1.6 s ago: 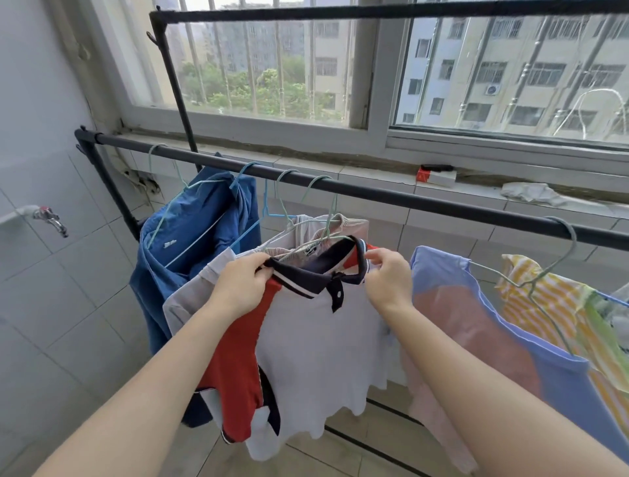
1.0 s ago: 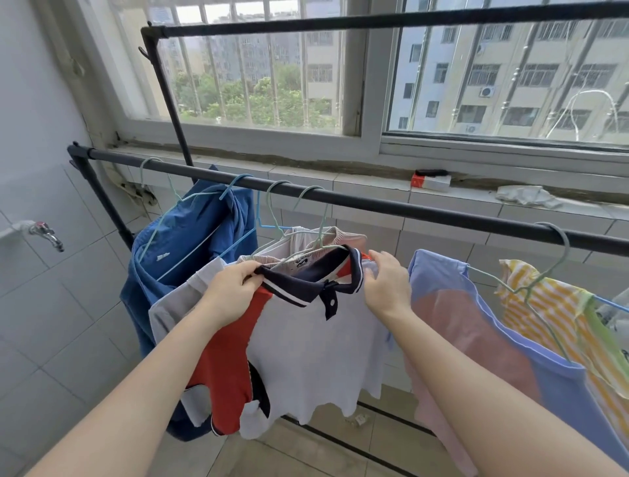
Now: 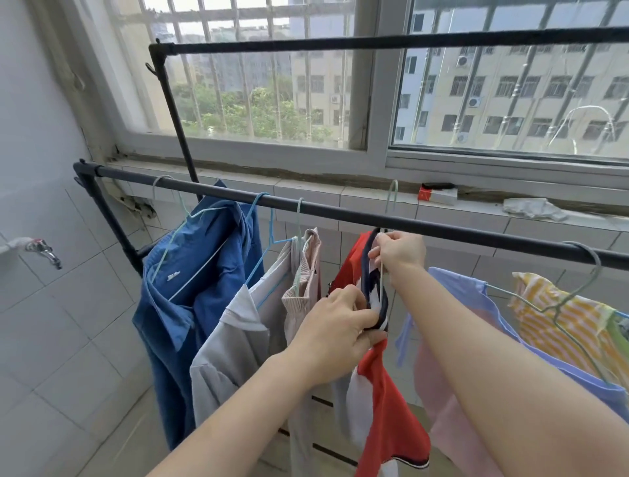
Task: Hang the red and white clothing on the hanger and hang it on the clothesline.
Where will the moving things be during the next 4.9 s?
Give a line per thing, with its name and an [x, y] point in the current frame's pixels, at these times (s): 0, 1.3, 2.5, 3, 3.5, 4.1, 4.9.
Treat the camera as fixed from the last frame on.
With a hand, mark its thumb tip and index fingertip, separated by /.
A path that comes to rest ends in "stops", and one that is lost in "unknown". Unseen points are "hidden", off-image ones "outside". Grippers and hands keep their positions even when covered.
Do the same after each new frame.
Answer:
red and white polo shirt: [371, 379] [401, 432] [376, 410] [377, 402] [379, 423] [350, 422] [322, 387]
light green wire hanger: [385, 234] [422, 332] [423, 336] [433, 335] [403, 329] [376, 318] [365, 279]
left hand: [381, 327]/[362, 327] [367, 315]/[379, 317] [315, 305]/[329, 301] [303, 297]/[307, 297] [343, 305]/[349, 306] [392, 377]/[383, 376] [313, 307]/[333, 287]
right hand: [382, 237]/[371, 245] [417, 317]/[421, 338] [405, 319]/[416, 353] [423, 332]/[438, 351] [397, 326]/[389, 320] [370, 317]/[358, 305] [370, 343]/[366, 321]

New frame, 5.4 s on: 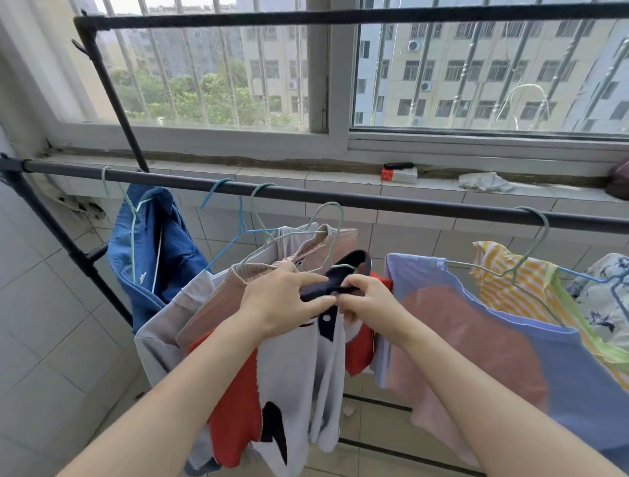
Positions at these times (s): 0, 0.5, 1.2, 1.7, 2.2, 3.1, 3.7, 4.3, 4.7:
red and white polo shirt: [295, 364] [304, 369] [292, 371] [290, 375] [298, 387] [304, 377] [317, 374] [318, 371] [321, 368]
light green wire hanger: [329, 264] [331, 271] [310, 268] [324, 274] [327, 287] [329, 269] [336, 270] [336, 268] [329, 265]
left hand: [329, 294]/[328, 281] [326, 288]/[316, 306] [310, 287]/[314, 299] [311, 293]/[311, 305] [321, 316]/[310, 322] [320, 298]/[318, 300] [327, 289]/[323, 290] [327, 284]/[323, 288] [324, 283]/[322, 290]
right hand: [333, 297]/[339, 302] [336, 289]/[327, 284] [352, 306]/[358, 310] [320, 338]/[320, 317] [333, 309]/[326, 308] [329, 308]/[328, 305] [332, 293]/[329, 309] [343, 294]/[336, 300] [334, 299]/[333, 297]

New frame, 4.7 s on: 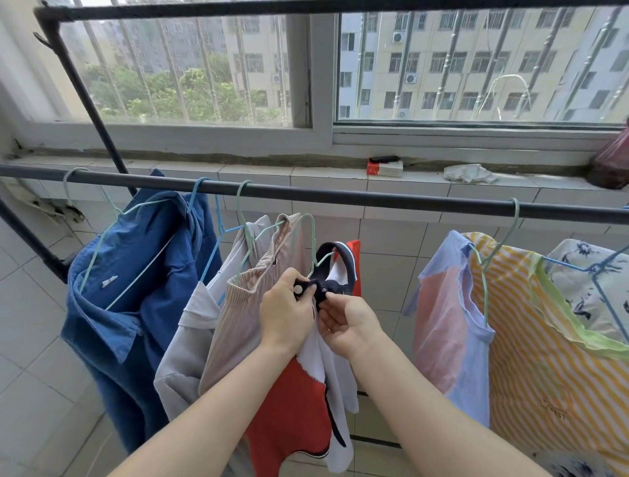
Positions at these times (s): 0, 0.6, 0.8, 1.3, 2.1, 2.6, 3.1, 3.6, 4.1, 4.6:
red and white polo shirt: [310, 369] [309, 374] [310, 372] [308, 372] [315, 395] [315, 392] [305, 405] [274, 399] [289, 399] [249, 415]
light green wire hanger: [314, 264] [318, 259] [324, 262] [333, 271] [355, 277] [381, 278] [370, 308] [354, 331] [344, 330] [343, 332]
left hand: [311, 282]/[308, 290] [315, 280]/[312, 287] [319, 284]/[315, 289] [320, 288]/[315, 292] [305, 319]/[313, 282] [278, 317]/[277, 320] [284, 321]/[286, 321] [269, 310]/[276, 311] [263, 303]/[274, 303] [243, 310]/[251, 313]
right hand: [321, 297]/[320, 296] [321, 298]/[319, 298] [320, 298]/[321, 294] [344, 315]/[343, 319] [356, 250]/[354, 273] [406, 247]/[389, 259] [363, 266]/[352, 275] [311, 307]/[296, 313] [330, 293]/[317, 298] [289, 302]/[283, 303]

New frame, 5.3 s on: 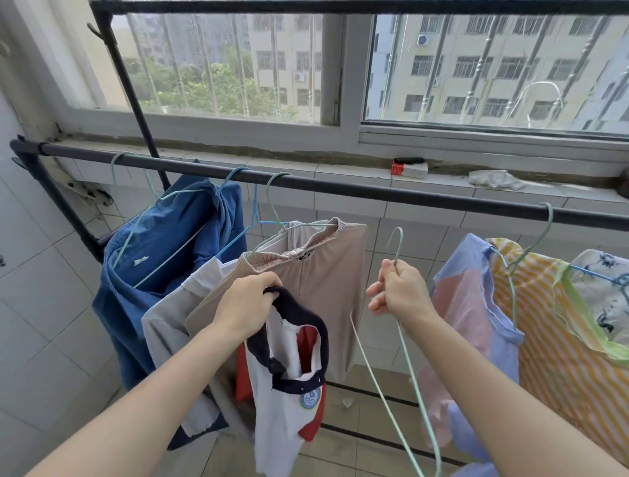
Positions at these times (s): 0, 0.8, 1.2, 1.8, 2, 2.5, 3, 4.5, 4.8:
red and white polo shirt: [280, 388] [314, 392] [333, 389] [337, 380] [335, 382] [343, 378] [341, 364] [350, 360] [350, 362]
light green wire hanger: [395, 320] [377, 322] [390, 284] [355, 274] [365, 272] [358, 259] [360, 246] stops
left hand: [275, 290]/[283, 290] [313, 299]/[325, 302] [289, 345]/[302, 336] [333, 300]/[330, 304] [349, 308]/[346, 318] [328, 278]/[323, 286] [325, 280]/[331, 253] [335, 329]/[306, 329] [349, 315]/[355, 327]
right hand: [386, 259]/[381, 278] [403, 282]/[387, 293] [435, 251]/[416, 260] [349, 254]/[348, 275] [358, 249]/[354, 268] [352, 243]/[346, 247] [358, 230]/[350, 234] [374, 318]/[376, 320] [366, 318]/[371, 320]

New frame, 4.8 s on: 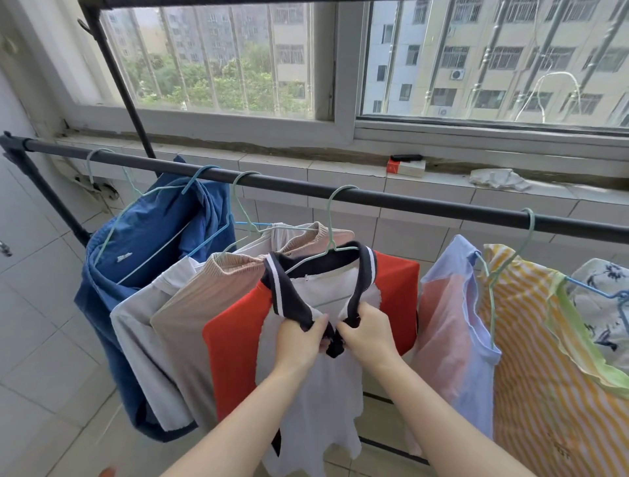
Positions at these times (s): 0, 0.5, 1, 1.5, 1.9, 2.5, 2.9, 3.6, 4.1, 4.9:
left hand: [324, 319]/[327, 333] [319, 329]/[332, 319] [330, 322]/[332, 318] [326, 323]/[330, 318] [330, 329]/[342, 328] [316, 343]/[331, 318] [318, 317]/[322, 314] [329, 302]/[333, 294] [326, 295]/[332, 289] [322, 298]/[327, 297]
right hand: [341, 323]/[344, 325] [336, 320]/[337, 325] [341, 322]/[336, 320] [345, 322]/[340, 314] [342, 321]/[339, 316] [334, 313]/[355, 288] [333, 314]/[353, 288] [338, 308]/[338, 293] [334, 304]/[341, 299] [330, 306]/[348, 303]

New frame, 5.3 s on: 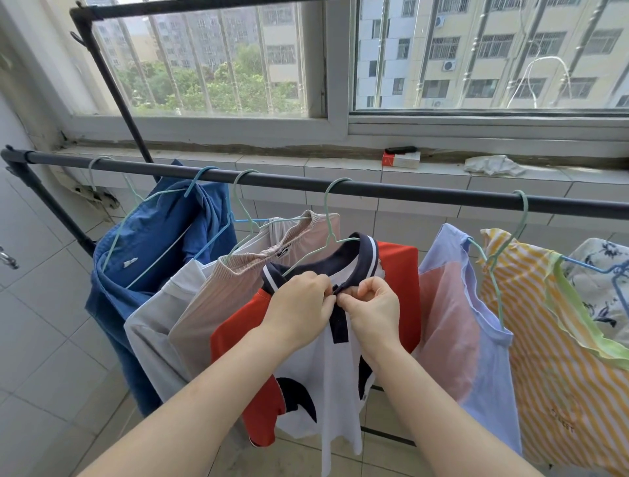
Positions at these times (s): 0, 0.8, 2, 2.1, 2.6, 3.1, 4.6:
red and white polo shirt: [319, 359] [322, 362] [317, 345] [315, 343] [319, 351] [312, 342] [311, 344]
left hand: [332, 290]/[327, 289] [330, 291]/[338, 276] [327, 361]/[328, 349] [329, 347]/[326, 337] [341, 352]/[353, 360] [335, 339]/[343, 340] [330, 332]/[333, 347]
right hand: [338, 298]/[359, 297] [340, 299]/[349, 294] [355, 337]/[349, 343] [355, 340]/[349, 345] [352, 344]/[345, 345] [345, 338]/[339, 340] [342, 341]/[339, 346]

